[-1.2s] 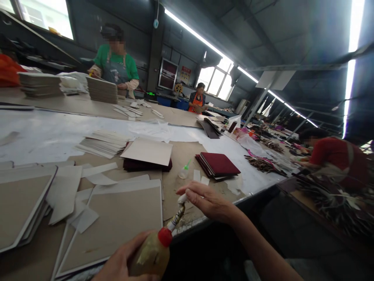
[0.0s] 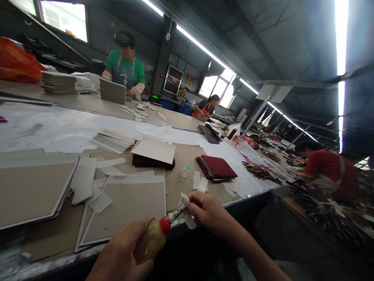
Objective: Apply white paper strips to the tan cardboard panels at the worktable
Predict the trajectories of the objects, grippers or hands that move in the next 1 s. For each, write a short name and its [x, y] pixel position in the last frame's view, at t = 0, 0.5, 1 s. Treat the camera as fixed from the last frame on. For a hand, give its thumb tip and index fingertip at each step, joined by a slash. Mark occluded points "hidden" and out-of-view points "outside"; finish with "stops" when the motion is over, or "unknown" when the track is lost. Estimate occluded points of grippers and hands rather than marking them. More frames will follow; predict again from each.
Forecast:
left hand: [143, 253]/[156, 220] [142, 245]/[156, 215] [145, 249]/[157, 218]

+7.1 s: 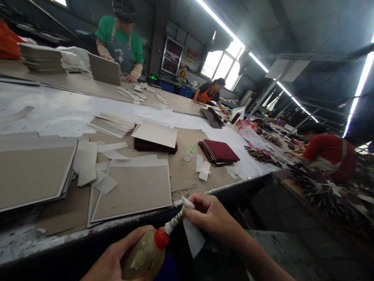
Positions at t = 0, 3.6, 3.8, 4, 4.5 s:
yellowish glue bottle with red cap: [150, 252] hidden [151, 238] [154, 233] [163, 225]
crumpled white paper strip: [192, 229] [179, 208] [178, 211] [179, 203] [185, 199]
right hand: [184, 211]/[187, 215] [178, 200]/[173, 204] [177, 198]/[174, 201] [185, 197]/[176, 197] [185, 214]/[181, 213]

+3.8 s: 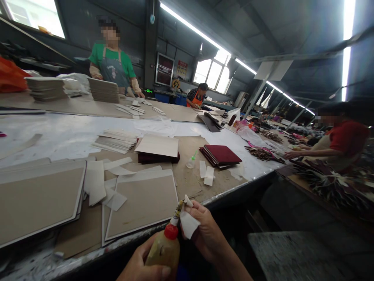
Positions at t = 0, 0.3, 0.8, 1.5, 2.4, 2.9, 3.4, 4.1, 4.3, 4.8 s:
yellowish glue bottle with red cap: [165, 249] [168, 243] [176, 235] [184, 239] [180, 241] [178, 244] [173, 240] [175, 241] [176, 250] [173, 243]
crumpled white paper strip: [188, 219] [189, 211] [194, 207] [205, 205] [201, 207] [205, 198] [195, 209] [195, 208] [198, 200] [187, 209]
left hand: [166, 269]/[175, 237] [169, 262]/[176, 232] [180, 252]/[180, 223] [187, 258]/[190, 227] [182, 261]/[187, 231] [179, 260]/[183, 232] [174, 259]/[178, 231] [178, 260]/[183, 235] [179, 268]/[184, 247] [173, 260]/[178, 235]
right hand: [186, 206]/[184, 210] [194, 204]/[185, 205] [196, 222]/[192, 221] [204, 220]/[207, 231] [197, 223]/[197, 231] [210, 200]/[213, 211] [196, 221]/[193, 225] [192, 220]/[192, 229] [203, 202]/[203, 211] [193, 225]/[187, 218]

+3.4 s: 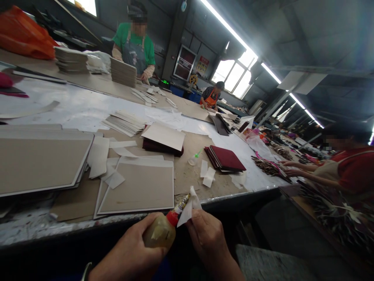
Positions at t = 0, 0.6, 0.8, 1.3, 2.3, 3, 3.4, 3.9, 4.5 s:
yellowish glue bottle with red cap: [162, 231] [164, 233] [163, 241] [162, 234] [168, 222] [162, 228] [169, 217] [176, 211] [172, 216]
crumpled white paper strip: [190, 206] [190, 205] [195, 197] [182, 204] [191, 192] [179, 199] [184, 189] [193, 183] [190, 182]
left hand: [159, 250]/[169, 223] [163, 252]/[172, 228] [163, 261]/[172, 240] [158, 251]/[167, 227] [164, 241]/[174, 216] [157, 242]/[166, 225] [162, 229]/[169, 216] [169, 223]/[175, 205] [172, 231]/[178, 217]
right hand: [189, 218]/[185, 221] [185, 216]/[184, 225] [200, 200]/[199, 209] [185, 221]/[180, 212] [191, 202]/[192, 206] [183, 213]/[177, 209] [187, 197]/[185, 204] [195, 188]/[194, 192] [188, 198]/[188, 201]

